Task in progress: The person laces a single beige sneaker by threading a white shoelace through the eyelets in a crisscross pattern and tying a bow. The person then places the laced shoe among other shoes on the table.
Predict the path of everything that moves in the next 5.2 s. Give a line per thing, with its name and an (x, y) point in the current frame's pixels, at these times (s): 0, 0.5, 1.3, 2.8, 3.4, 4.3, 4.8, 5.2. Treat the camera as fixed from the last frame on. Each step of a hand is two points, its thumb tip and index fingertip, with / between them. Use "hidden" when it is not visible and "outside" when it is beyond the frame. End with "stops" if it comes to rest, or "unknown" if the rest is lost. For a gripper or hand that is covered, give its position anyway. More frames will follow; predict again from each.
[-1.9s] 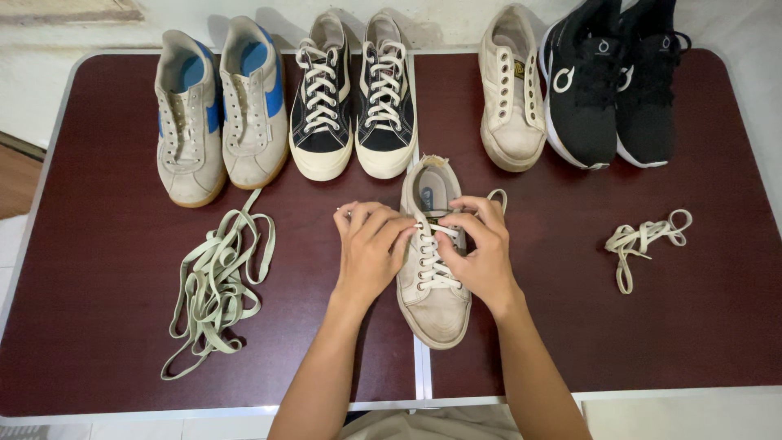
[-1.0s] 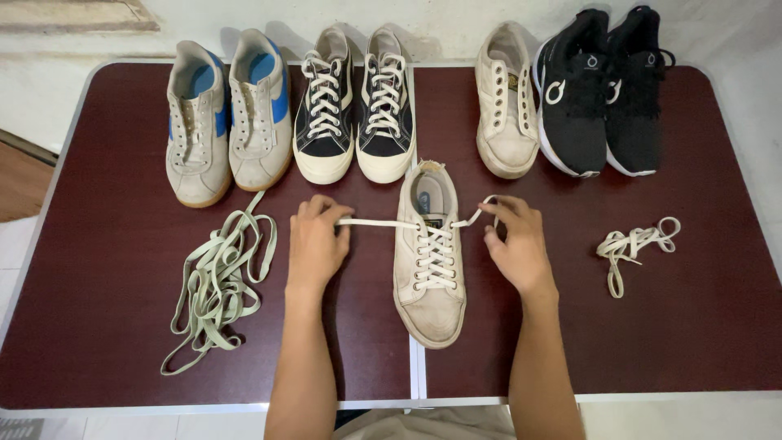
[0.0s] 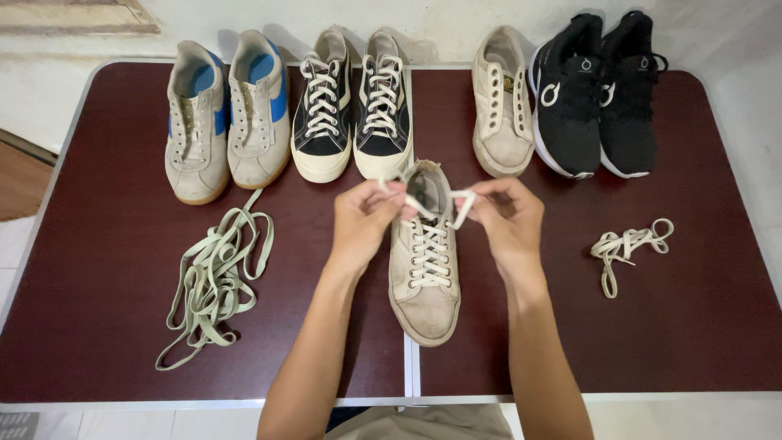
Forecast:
left hand: (401, 195)/(405, 189) (428, 207)/(428, 199) (422, 216)/(419, 196) (424, 230)/(413, 219) (424, 231)/(420, 218) (395, 229)/(400, 214) (396, 228)/(398, 209) (401, 227)/(393, 214)
right hand: (471, 199)/(474, 191) (446, 209)/(438, 205) (442, 225)/(439, 216) (434, 216)/(430, 207) (428, 207)/(428, 205) (421, 220)/(419, 221) (420, 211)/(419, 215) (408, 211)/(414, 220)

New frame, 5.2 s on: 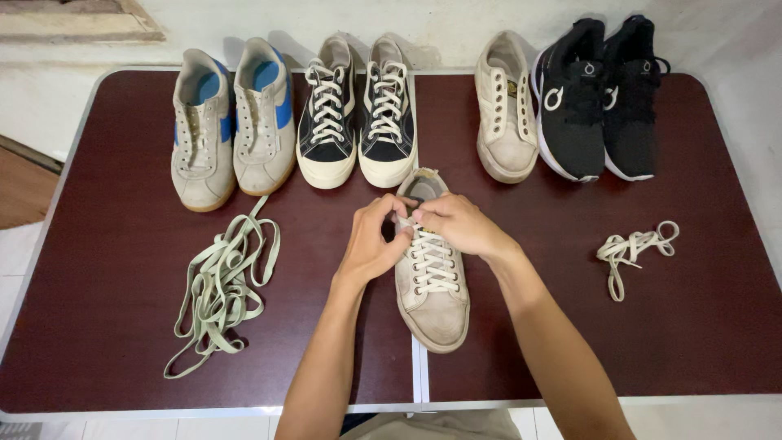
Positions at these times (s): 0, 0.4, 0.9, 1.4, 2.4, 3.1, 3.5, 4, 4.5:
beige sneaker with frayed heel: (431, 264) (421, 265) (420, 264) (422, 265) (463, 215) (457, 146) (461, 126) (459, 109) (461, 104)
white shoelace: (433, 258) (427, 259) (424, 261) (425, 261) (472, 209) (461, 136) (465, 118) (463, 101) (464, 96)
left hand: (408, 230)/(399, 218) (419, 236)/(407, 212) (422, 239)/(414, 206) (409, 236)/(415, 214) (467, 315)/(436, 214) (456, 220)/(441, 151) (459, 195)/(453, 153) (461, 176)/(454, 136) (464, 169)/(458, 131)
right hand: (415, 214)/(420, 223) (417, 212)/(425, 229) (447, 213)/(445, 195) (428, 256)/(444, 206) (479, 235)/(501, 191) (469, 193)/(485, 146) (474, 188)/(482, 149) (478, 170)/(483, 134) (483, 164)/(487, 135)

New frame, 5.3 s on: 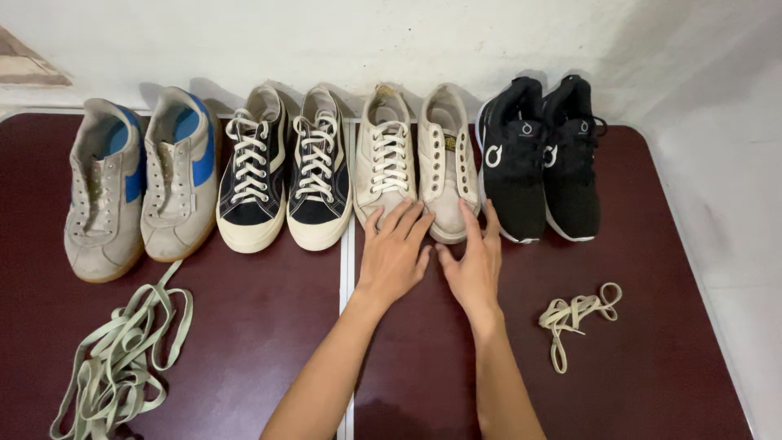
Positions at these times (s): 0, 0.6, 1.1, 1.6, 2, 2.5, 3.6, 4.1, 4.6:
beige sneaker: (448, 165) (455, 166) (421, 211) (369, 298) (351, 327) (353, 342) (347, 338) stops
white shoelace: (575, 317) (575, 317) (575, 317) (575, 317) (575, 317) (575, 317) (575, 317) (524, 308) (440, 324)
left hand: (426, 250)/(430, 213) (426, 235)/(420, 200) (417, 273)/(375, 220) (347, 377)/(316, 328) (328, 385)/(302, 334) (334, 386)/(309, 336) (437, 375)/(436, 345) (450, 357)/(454, 326) (432, 352)/(432, 319)
right hand: (440, 246)/(462, 202) (448, 239)/(462, 213) (407, 333)/(420, 308) (357, 357)/(392, 292) (357, 368)/(374, 315) (363, 372)/(382, 323) (503, 336)/(532, 298) (510, 323)/(511, 312) (438, 329)/(431, 324)

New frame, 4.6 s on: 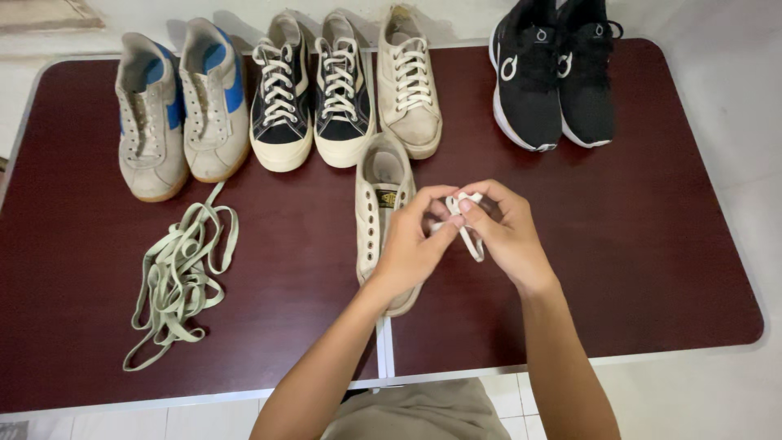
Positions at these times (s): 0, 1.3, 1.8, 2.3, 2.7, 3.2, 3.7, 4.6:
white shoelace: (463, 218) (340, 245) (341, 238) (340, 235) (330, 221) (320, 253) (339, 244) (300, 235)
left hand: (459, 222)/(458, 194) (274, 241)/(272, 220) (349, 228)/(351, 218) (295, 224)/(292, 219) (259, 214)/(257, 209) (282, 210)/(284, 196) (362, 229)/(363, 222) (237, 225)/(229, 217)
right hand: (464, 201)/(457, 200) (399, 212)/(393, 205) (383, 220)/(384, 216) (412, 222)/(410, 216) (431, 201)/(430, 197) (355, 255)/(352, 246) (378, 228)/(379, 222) (451, 203)/(447, 221)

